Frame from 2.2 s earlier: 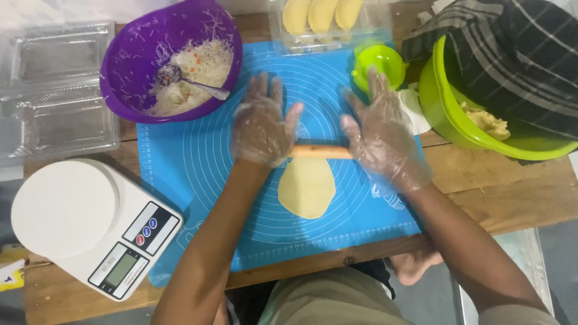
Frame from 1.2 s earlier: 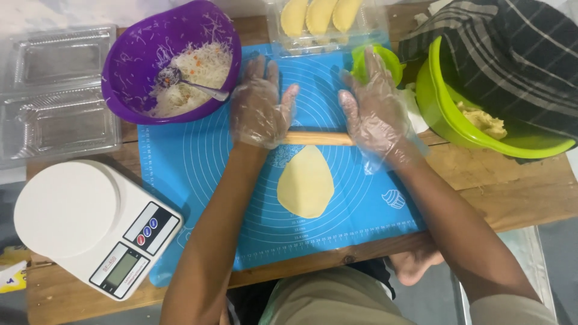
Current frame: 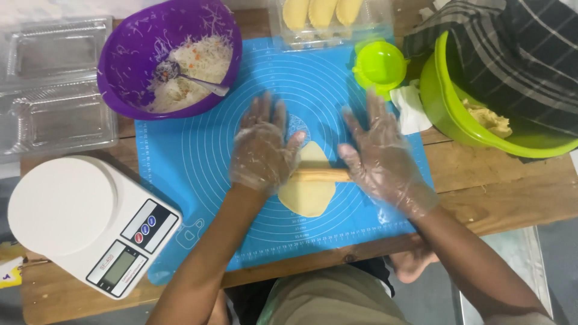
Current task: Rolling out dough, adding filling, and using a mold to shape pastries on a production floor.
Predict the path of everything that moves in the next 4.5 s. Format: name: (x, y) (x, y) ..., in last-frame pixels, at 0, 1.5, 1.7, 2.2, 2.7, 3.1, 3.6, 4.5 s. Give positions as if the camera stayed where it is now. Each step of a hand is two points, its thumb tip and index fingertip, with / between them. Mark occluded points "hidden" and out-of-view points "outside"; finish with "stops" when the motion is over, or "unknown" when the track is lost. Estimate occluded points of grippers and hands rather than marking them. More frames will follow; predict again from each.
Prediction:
wooden rolling pin: (320, 175) (317, 182) (314, 177) (305, 212) (305, 207) (303, 215) (304, 207) (304, 222)
left hand: (303, 137)/(283, 101) (297, 147)/(276, 108) (291, 130)/(270, 94) (270, 182)/(265, 141) (273, 176)/(263, 137) (273, 192)/(258, 151) (269, 174)/(255, 138) (282, 208)/(258, 172)
right hand: (343, 144)/(341, 108) (333, 151)/(334, 108) (333, 146)/(336, 105) (315, 228)/(314, 180) (318, 222)/(318, 177) (317, 238)/(316, 187) (319, 213)/(318, 167) (320, 247)/(317, 192)

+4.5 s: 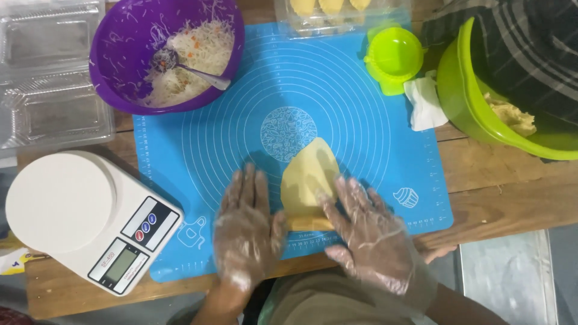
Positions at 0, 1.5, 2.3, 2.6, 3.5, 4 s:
wooden rolling pin: (307, 223) (299, 193) (305, 200) (299, 185) (307, 204) (295, 158)
left hand: (285, 208)/(260, 170) (283, 151)/(254, 112) (282, 173)/(255, 131) (279, 149)/(251, 113) (296, 209)/(268, 163) (267, 117)/(235, 89)
right hand: (324, 249)/(322, 192) (319, 190)/(319, 135) (320, 200)/(317, 148) (316, 162)/(316, 111) (335, 203)/(325, 154) (304, 106)/(299, 61)

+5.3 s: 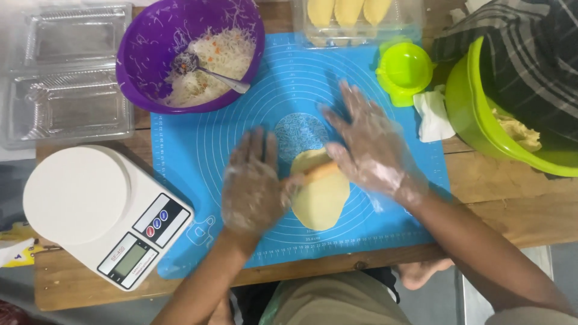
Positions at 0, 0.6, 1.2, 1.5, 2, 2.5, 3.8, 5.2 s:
wooden rolling pin: (312, 175) (298, 148) (311, 174) (321, 191) (344, 207) (362, 219) (335, 222) (340, 174)
left hand: (304, 170)/(270, 128) (279, 119)/(245, 107) (300, 179)/(274, 135) (315, 215)/(285, 172) (332, 267)/(318, 220) (349, 293)/(343, 250) (310, 226)/(286, 188) (327, 126)/(297, 85)
right hand: (324, 143)/(315, 100) (304, 104)/(302, 80) (332, 150)/(325, 119) (351, 182)/(338, 140) (378, 198)/(361, 160) (392, 221)/(388, 176) (368, 232)/(374, 191) (374, 155)/(382, 111)

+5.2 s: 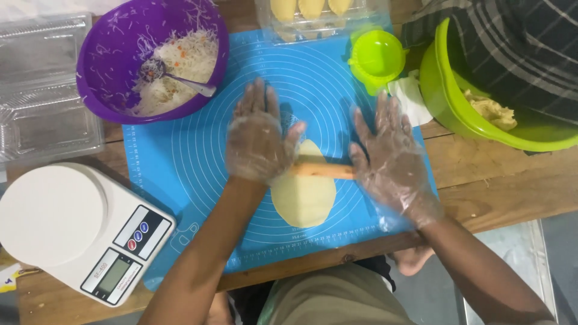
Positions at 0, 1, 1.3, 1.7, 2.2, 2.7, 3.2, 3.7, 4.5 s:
wooden rolling pin: (320, 170) (321, 185) (321, 170) (319, 154) (321, 160) (322, 146) (321, 181) (325, 215) (319, 170)
left hand: (303, 122)/(269, 83) (306, 161)/(274, 117) (308, 133)/(274, 91) (308, 95)/(271, 64) (311, 113)/(276, 76) (313, 82)/(280, 53) (307, 160)/(275, 111) (316, 245)/(278, 193) (299, 129)/(265, 94)
right hand: (350, 148)/(354, 103) (380, 162)/(364, 129) (346, 156)/(350, 111) (347, 125)/(356, 78) (344, 139)/(351, 103) (348, 112)/(354, 86) (344, 182)/(343, 137) (361, 219)/(349, 185) (340, 142)/(345, 97)

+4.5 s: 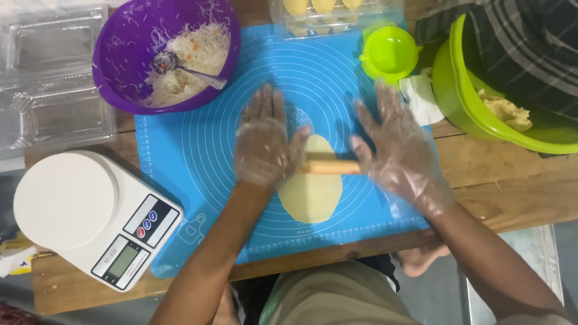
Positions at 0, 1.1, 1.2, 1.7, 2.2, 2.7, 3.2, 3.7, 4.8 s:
wooden rolling pin: (327, 167) (319, 152) stops
left hand: (308, 126)/(276, 89) (329, 236)/(298, 183) (320, 232)/(281, 189) (335, 238)/(299, 193) (324, 225)/(301, 181) (308, 221)/(296, 180) (281, 215)/(313, 207) (323, 243)/(321, 194) (287, 209)/(272, 169)
right hand: (349, 139)/(356, 95) (362, 163)/(359, 137) (363, 163)/(359, 137) (364, 163)/(360, 137) (363, 163)/(360, 137) (362, 162)/(360, 137) (361, 163)/(358, 137) (363, 162)/(360, 135) (364, 161)/(362, 143)

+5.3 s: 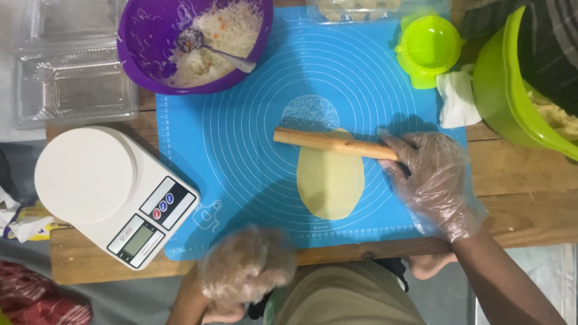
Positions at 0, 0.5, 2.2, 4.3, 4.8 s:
left hand: (249, 310)/(274, 272) (305, 215)/(311, 193) (323, 230)/(324, 186) (312, 205)/(305, 195) (322, 208)/(311, 194)

